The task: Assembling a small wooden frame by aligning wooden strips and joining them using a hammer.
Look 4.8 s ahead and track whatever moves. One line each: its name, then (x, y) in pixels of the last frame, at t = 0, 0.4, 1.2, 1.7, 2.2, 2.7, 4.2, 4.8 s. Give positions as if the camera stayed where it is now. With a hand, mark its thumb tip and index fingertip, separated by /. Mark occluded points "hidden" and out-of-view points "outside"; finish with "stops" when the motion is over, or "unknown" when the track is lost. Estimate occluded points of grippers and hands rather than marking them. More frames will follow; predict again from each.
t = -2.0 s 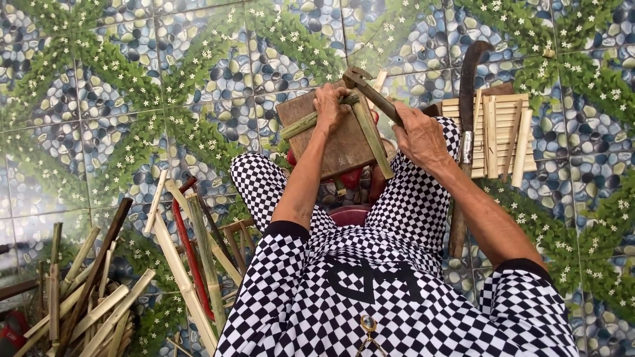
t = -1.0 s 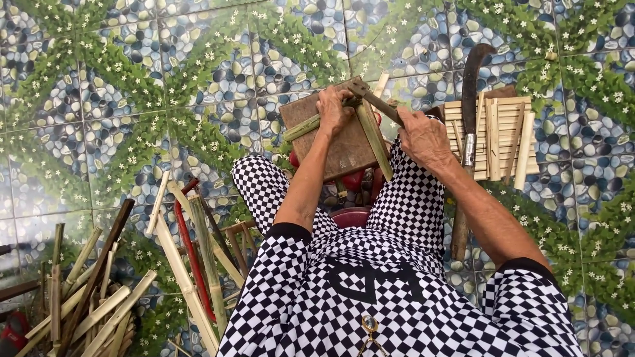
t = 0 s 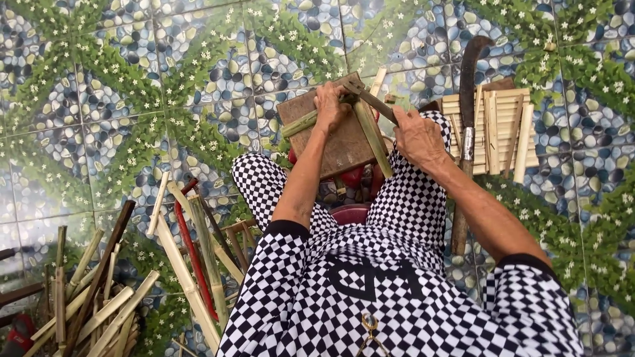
claw hammer: (383, 109) (378, 110) (394, 112) (392, 123) (384, 117) (384, 152) (369, 177) (369, 177)
right hand: (398, 125)/(395, 108) (393, 124)/(391, 107) (397, 140)/(400, 122) (396, 147)/(398, 130) (387, 139)/(391, 119) (385, 167)/(386, 157) (351, 113)/(357, 97) (353, 111)/(358, 95)

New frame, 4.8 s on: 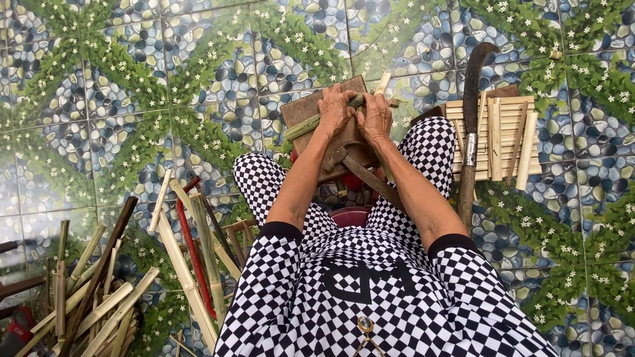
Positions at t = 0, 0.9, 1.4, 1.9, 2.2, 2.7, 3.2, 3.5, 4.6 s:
claw hammer: (372, 179) (372, 179) (372, 179) (372, 179) (372, 180) (376, 179) (387, 127) (383, 123) (396, 122)
right hand: (357, 112)/(363, 96) (358, 112)/(362, 91) (356, 111)/(361, 97) (358, 114)/(364, 100) (370, 167)/(379, 165) (375, 188)/(380, 181) (393, 147)/(397, 136) (390, 144)/(395, 132) (398, 139)/(405, 122)

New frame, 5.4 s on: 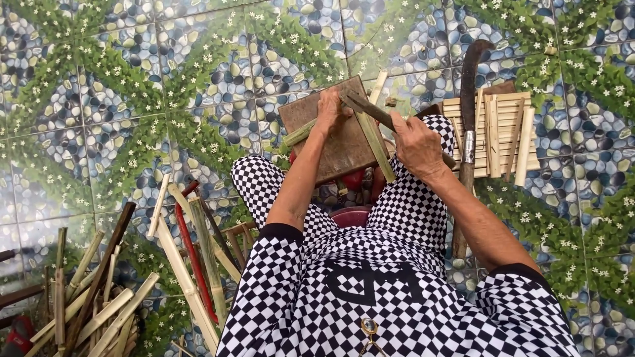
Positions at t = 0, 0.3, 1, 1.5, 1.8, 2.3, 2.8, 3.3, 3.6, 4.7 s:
claw hammer: (389, 121) (391, 121) (375, 187) (385, 126) (386, 118) (387, 125) (387, 124) (388, 123) (389, 125) (393, 117)
right hand: (392, 127)/(393, 107) (391, 139)/(394, 124) (373, 198)/(373, 181) (394, 139)/(391, 119) (393, 134)/(392, 110) (395, 134)/(394, 117) (396, 135)/(393, 116) (398, 136)/(394, 118) (398, 137)/(394, 120) (400, 130)/(400, 115)

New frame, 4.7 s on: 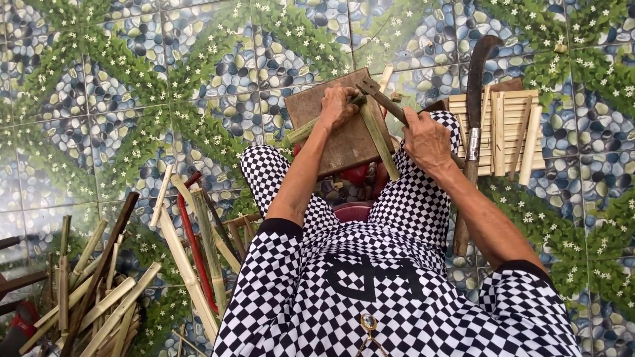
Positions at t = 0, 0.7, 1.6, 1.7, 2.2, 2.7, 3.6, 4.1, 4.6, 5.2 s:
claw hammer: (398, 113) (396, 113) (396, 118) (388, 122) (389, 122) (387, 124) (390, 122) (394, 121) (408, 114) (421, 121)
right hand: (405, 127)/(405, 112) (402, 127)/(403, 113) (399, 137)/(401, 121) (393, 141)/(395, 123) (392, 143)/(396, 120) (391, 141)/(394, 119) (396, 141)/(398, 120) (396, 134)/(397, 115) (406, 137)/(410, 120) (418, 143)/(420, 131)

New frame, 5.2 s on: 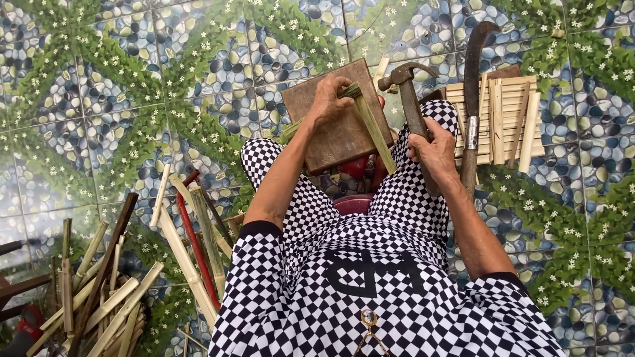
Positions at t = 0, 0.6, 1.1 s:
green bamboo strip: (319, 113) (319, 116) (304, 113)
left hand: (353, 103)/(349, 84) (353, 132)/(351, 116) (351, 139)/(353, 144)

